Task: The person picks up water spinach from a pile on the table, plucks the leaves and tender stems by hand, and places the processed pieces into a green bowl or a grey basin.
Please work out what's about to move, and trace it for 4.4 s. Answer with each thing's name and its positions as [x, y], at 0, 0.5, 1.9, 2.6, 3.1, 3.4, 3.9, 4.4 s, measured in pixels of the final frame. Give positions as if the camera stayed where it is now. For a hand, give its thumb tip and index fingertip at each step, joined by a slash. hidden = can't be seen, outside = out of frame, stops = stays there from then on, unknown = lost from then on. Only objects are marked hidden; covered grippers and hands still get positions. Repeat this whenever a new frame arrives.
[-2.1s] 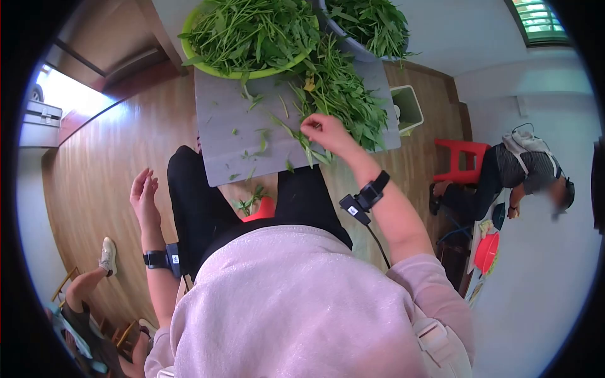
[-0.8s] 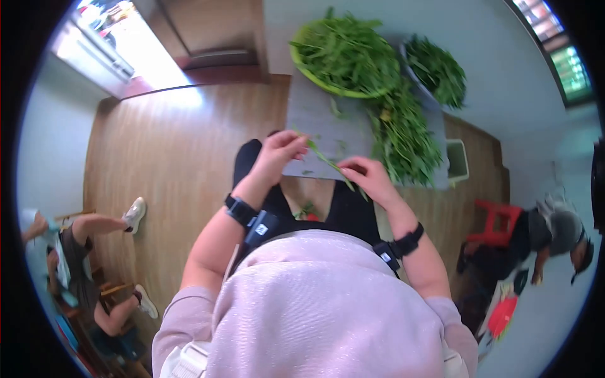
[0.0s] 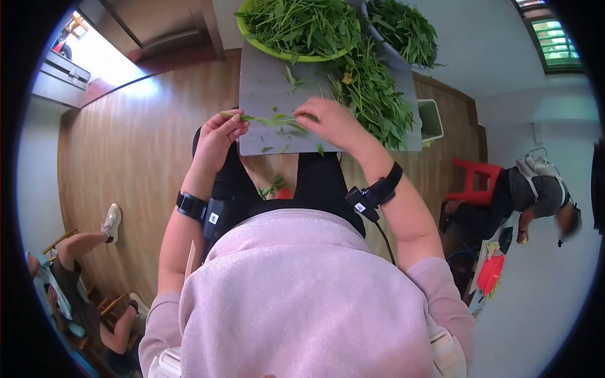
slender water spinach stalk: [267, 120] [272, 128] [272, 132] outside hidden hidden hidden hidden
leafy water spinach stalk: hidden hidden hidden hidden hidden [343, 105] [312, 105] [281, 120]
handful of water spinach leaves: hidden hidden [303, 149] [352, 155] [353, 118] [346, 115] [333, 111] [326, 116]
left hand: [234, 117]/[241, 112] [241, 121]/[249, 118] [251, 128]/[259, 126] outside [289, 20]/[294, 7] [250, 62]/[254, 54] [287, 108]/[287, 94] [262, 109]/[267, 107]
right hand: [300, 122]/[299, 114] [294, 134]/[294, 133] [295, 134]/[288, 139] [351, 137]/[345, 139] [347, 117]/[348, 117] [344, 106]/[349, 108] [323, 114]/[323, 111] [310, 117]/[308, 114]

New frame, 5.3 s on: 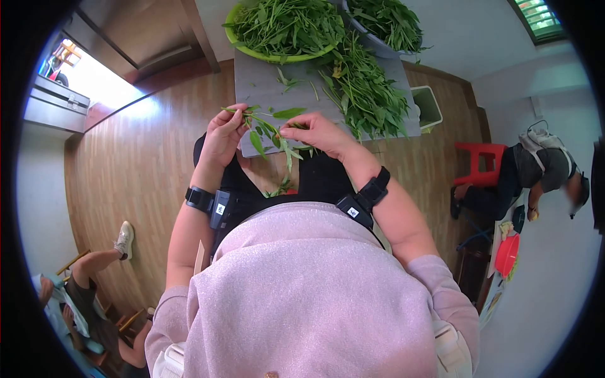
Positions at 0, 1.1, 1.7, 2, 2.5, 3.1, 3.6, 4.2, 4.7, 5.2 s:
handful of water spinach leaves: [298, 128] [329, 124] [301, 122] [338, 118] [289, 124] [330, 135] [365, 145] outside hidden hidden
left hand: [236, 112]/[244, 106] [245, 110]/[252, 107] [257, 113]/[264, 112] [244, 114]/[251, 113] [255, 117]/[263, 115] [249, 109]/[254, 112] outside [203, 79]/[203, 67] [193, 126]/[191, 116] unknown
right hand: [282, 133]/[278, 134] [316, 107]/[309, 111] [289, 113]/[284, 115] [332, 96]/[325, 98] [285, 122]/[285, 118] [320, 119]/[315, 121] [364, 124]/[357, 127] outside [378, 9]/[386, 2] unknown

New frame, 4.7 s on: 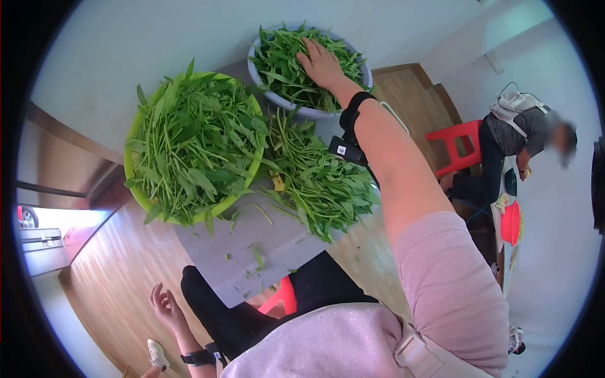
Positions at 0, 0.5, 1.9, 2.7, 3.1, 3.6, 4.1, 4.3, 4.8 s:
small water spinach sprig: hidden hidden [264, 287] [193, 260] hidden hidden hidden hidden hidden

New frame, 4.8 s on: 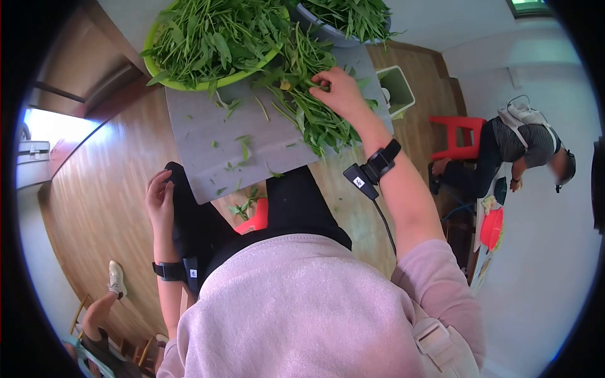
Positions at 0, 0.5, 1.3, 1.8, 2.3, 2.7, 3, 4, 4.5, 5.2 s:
curved water spinach stalk: hidden [313, 75] [365, 47] [312, 93] [275, 180] [222, 165] [222, 174] [223, 162] [230, 176] [221, 167]
left hand: [170, 184]/[169, 173] [169, 186]/[168, 176] [163, 180]/[163, 170] [186, 162]/[191, 150] [239, 177]/[240, 160] [194, 193]/[193, 188] [195, 196]/[195, 191] [194, 190]/[200, 187] [202, 197]/[205, 194] [196, 195]/[196, 191]
right hand: [313, 92]/[317, 84] [312, 81]/[314, 74] [362, 54]/[366, 51] [319, 90]/[315, 83] [257, 174]/[251, 163] [273, 164]/[267, 158] [247, 175]/[244, 172] [273, 139]/[266, 141] [276, 147]/[274, 145] [378, 45]/[363, 46]

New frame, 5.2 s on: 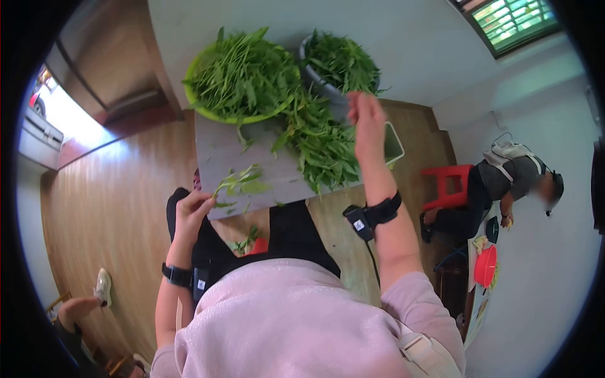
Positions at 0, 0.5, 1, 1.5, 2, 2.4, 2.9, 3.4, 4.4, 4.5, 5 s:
curved water spinach stalk: [238, 183] [229, 173] [244, 30] hidden hidden hidden hidden hidden hidden hidden hidden
large branching water spinach sprig: hidden hidden hidden hidden [316, 124] [338, 92] [353, 85] [267, 181] [256, 182] [254, 185] [250, 194]
left hand: [214, 202]/[214, 199] [203, 191]/[204, 190] [212, 47]/[210, 38] [207, 106]/[207, 90] [192, 175]/[192, 167] [200, 185]/[200, 177] [198, 186]/[199, 179] [247, 184]/[249, 168] [224, 198]/[225, 188] [224, 199]/[224, 190] [229, 202]/[229, 188]
right hand: [360, 97]/[350, 98] [359, 72]/[365, 65] [350, 150]/[350, 143] [331, 152]/[330, 144] [331, 138]/[331, 132] [355, 109]/[357, 100] [360, 69]/[358, 61] [273, 177]/[264, 171] [294, 179]/[292, 171] [286, 181]/[283, 172] [274, 191]/[272, 186]

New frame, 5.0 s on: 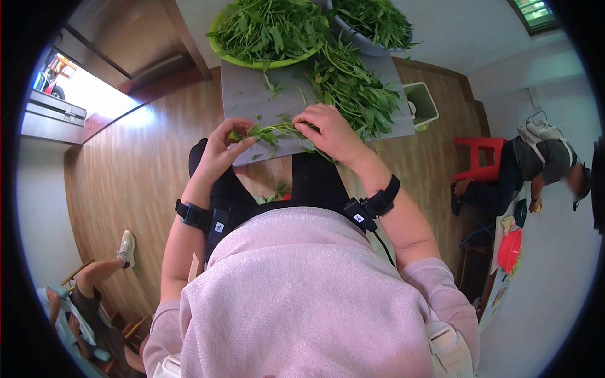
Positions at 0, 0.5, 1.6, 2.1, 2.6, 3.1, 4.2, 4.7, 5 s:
large branching water spinach sprig: [274, 131] [276, 132] [270, 115] [268, 115] [270, 123] [284, 116] [270, 118] [275, 114] [280, 124]
left hand: [252, 141]/[252, 126] [258, 135]/[259, 127] [249, 122]/[247, 119] [247, 123]/[247, 121] [250, 123]/[250, 120] [261, 123]/[261, 118] [254, 124]/[253, 119] [242, 120]/[242, 118] [245, 124]/[246, 122]
right hand: [300, 128]/[298, 124] [293, 130]/[292, 125] [298, 112]/[295, 107] [295, 116]/[290, 108] [287, 121]/[284, 114] [305, 101]/[299, 100] [290, 114]/[291, 110] [342, 78]/[333, 82] [310, 86]/[304, 88]

